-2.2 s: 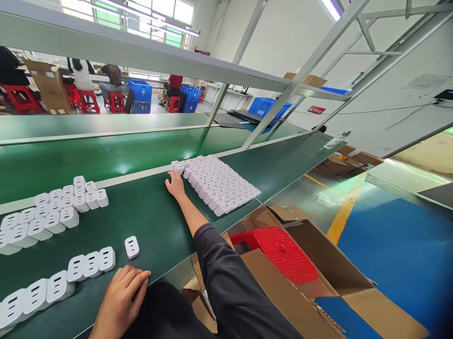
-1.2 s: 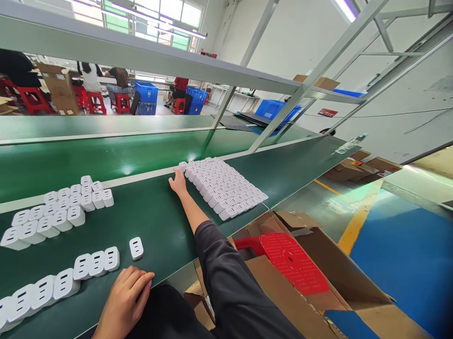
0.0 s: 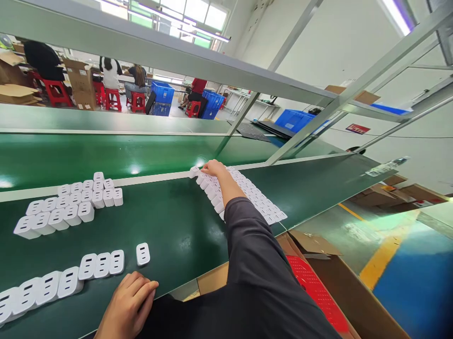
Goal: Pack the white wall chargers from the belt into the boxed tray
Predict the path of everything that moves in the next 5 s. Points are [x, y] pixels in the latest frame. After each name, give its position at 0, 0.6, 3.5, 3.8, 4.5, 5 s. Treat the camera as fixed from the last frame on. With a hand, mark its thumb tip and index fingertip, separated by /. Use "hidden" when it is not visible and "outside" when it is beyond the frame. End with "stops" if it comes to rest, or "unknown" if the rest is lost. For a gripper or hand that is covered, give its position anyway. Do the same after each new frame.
bunch of four white chargers: [27, 295] [27, 295] [27, 295] [27, 295] [16, 298] [21, 298]
bunch of four white chargers: [95, 267] [95, 267] [95, 267] [95, 267] [104, 268] [101, 269]
right hand: [202, 170]/[204, 172] [193, 172]/[196, 170] [188, 159]/[182, 160] [152, 249]/[141, 224] [131, 277]/[123, 243] [123, 277]/[115, 248]

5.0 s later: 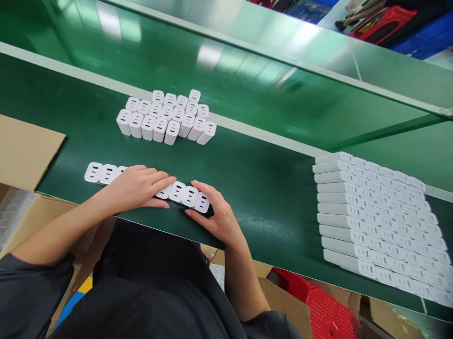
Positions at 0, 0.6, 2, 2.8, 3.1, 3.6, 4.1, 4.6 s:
bunch of four white chargers: [113, 175] [107, 174] [117, 176] [117, 176] [117, 176] [126, 179] [53, 188] [9, 287]
left hand: [169, 206]/[173, 180] [159, 200]/[163, 178] [107, 199]/[97, 146] [106, 203]/[82, 142] [118, 196]/[106, 140] [138, 194]/[142, 170] outside/[68, 161] outside/[28, 247]
right hand: [189, 210]/[192, 182] [188, 207]/[190, 182] [169, 213]/[162, 181] [165, 213]/[161, 178] [166, 213]/[160, 181] [166, 212]/[162, 182] [175, 210]/[169, 178] outside

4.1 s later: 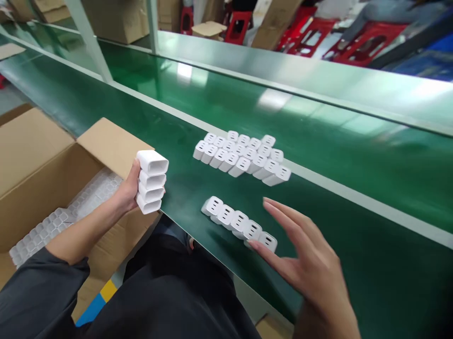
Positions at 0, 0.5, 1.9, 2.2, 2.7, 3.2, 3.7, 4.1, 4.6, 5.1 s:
bunch of four white chargers: [151, 181] [97, 237] [77, 247] [77, 247] [77, 247] [77, 247] [77, 247] [77, 247] [77, 247] hidden
bunch of four white chargers: [232, 219] [232, 219] [232, 219] [232, 219] [237, 222] [187, 201] [97, 223] [81, 241] [78, 243] hidden
left hand: [136, 155]/[163, 165] [69, 230]/[108, 215] unknown
right hand: [248, 234]/[264, 203] [93, 245]/[74, 231] [74, 209]/[68, 209] [222, 202]/[217, 184] [263, 271]/[272, 241] [228, 265]/[233, 237] [79, 237]/[50, 221] [95, 220]/[85, 228] [77, 234]/[70, 247] [188, 202]/[178, 187]

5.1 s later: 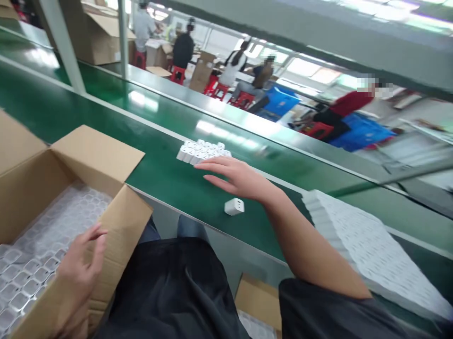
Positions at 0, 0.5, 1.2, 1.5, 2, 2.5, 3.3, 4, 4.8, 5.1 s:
white wall charger: [234, 206] [242, 206] [226, 179] [247, 170] [265, 164] stops
white wall charger: [184, 152] [184, 152] hidden hidden hidden [189, 150] [211, 158] [215, 168] stops
white wall charger: [191, 154] [191, 154] hidden hidden hidden [195, 153] [214, 165] [220, 183] [210, 186] [209, 189]
white wall charger: [196, 157] [196, 157] [196, 157] [196, 157] [196, 157] [198, 159] [211, 174] [212, 185] [213, 197] [206, 195]
white wall charger: [203, 159] [203, 159] [203, 159] [203, 159] [203, 159] [204, 162] [216, 181] [221, 179] [226, 177] [226, 177]
white wall charger: [210, 161] [210, 161] [210, 161] [210, 161] [213, 161] [215, 170] [219, 189] [239, 195] [239, 195] [230, 186]
left hand: [97, 246]/[91, 226] [245, 215]/[252, 198] [218, 170]/[218, 157] [202, 154]/[202, 143] [195, 156]/[192, 143] [192, 158]/[192, 145] [211, 167]/[210, 155] [213, 194]/[214, 167] [205, 195]/[207, 179] [214, 200]/[218, 182]
right hand: [207, 176]/[194, 170] [258, 218]/[250, 209] [214, 189]/[212, 173] [233, 178]/[234, 170] [219, 170]/[215, 158] [209, 171]/[205, 159] [228, 182]/[218, 175] [220, 171]/[211, 167] [225, 203]/[219, 190] [240, 187]/[227, 176]

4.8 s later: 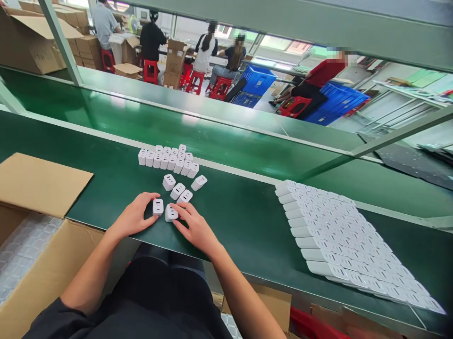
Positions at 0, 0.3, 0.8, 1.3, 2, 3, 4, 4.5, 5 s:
white wall charger: [168, 182] [168, 182] [168, 182] [168, 182] [167, 196] [150, 196] stops
white wall charger: [158, 206] [155, 211] hidden hidden [113, 189] stops
white wall charger: [171, 213] [165, 212] [158, 204] hidden hidden [125, 189] stops
white wall charger: [178, 191] [178, 191] [173, 203] [164, 204] [150, 193] [130, 191] stops
white wall charger: [185, 198] [184, 199] [182, 196] [173, 199] [158, 194] [140, 190] stops
bunch of three white chargers: [186, 168] [186, 168] [186, 168] [186, 168] [186, 168] [183, 184] [168, 192] stops
white wall charger: hidden hidden hidden hidden [171, 162] [171, 162] [177, 168] [175, 169] [189, 175]
white wall charger: hidden hidden hidden hidden [164, 161] [164, 161] [166, 163] [169, 165] [175, 168]
left hand: [157, 215]/[159, 197] [168, 219]/[170, 198] [163, 211]/[163, 196] [163, 212]/[162, 195] [159, 201]/[163, 187] [152, 171]/[157, 157] [151, 170]/[154, 156] [165, 169]/[167, 160] [185, 189]/[187, 182]
right hand: [177, 222]/[170, 208] [195, 200]/[179, 190] [173, 209]/[174, 198] [181, 192]/[177, 181] [171, 205]/[166, 186] [184, 198]/[176, 184] [185, 166]/[172, 159] [179, 170]/[168, 158] [187, 175]/[182, 169]

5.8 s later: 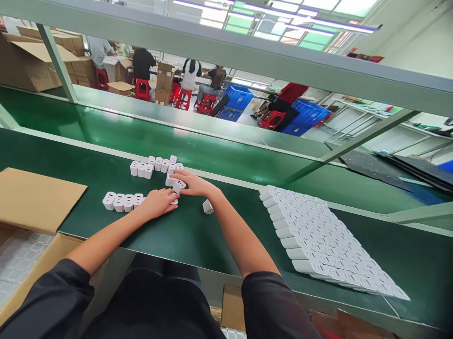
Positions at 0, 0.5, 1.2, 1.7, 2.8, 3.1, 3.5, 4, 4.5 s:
white wall charger: [179, 186] [183, 211] [185, 203] stops
white wall charger: [171, 181] [178, 196] hidden hidden hidden hidden hidden hidden hidden
white wall charger: [134, 168] [134, 168] [134, 168] [142, 170] [153, 183] [153, 183] [99, 179] [97, 198] [97, 198]
white wall charger: [142, 169] [142, 169] [144, 171] [146, 172] [181, 189] [182, 187] [196, 201] [196, 205] [196, 205]
white wall charger: [149, 171] [149, 171] [150, 173] [151, 173] [178, 177] [178, 177] [178, 177] [182, 178] [193, 187]
left hand: [175, 205]/[177, 198] [173, 210]/[176, 188] [162, 185]/[162, 172] [143, 174]/[141, 166] [149, 190]/[156, 178] [150, 188]/[156, 179] [99, 185]/[101, 174] [102, 206]/[103, 194] [102, 207]/[104, 192]
right hand: [182, 190]/[169, 176] [186, 214]/[180, 205] [188, 204]/[188, 201] [157, 176]/[148, 165] [187, 188]/[185, 183] [183, 190]/[182, 185] [192, 191]/[197, 194] [185, 184]/[179, 174] [197, 191]/[191, 184]

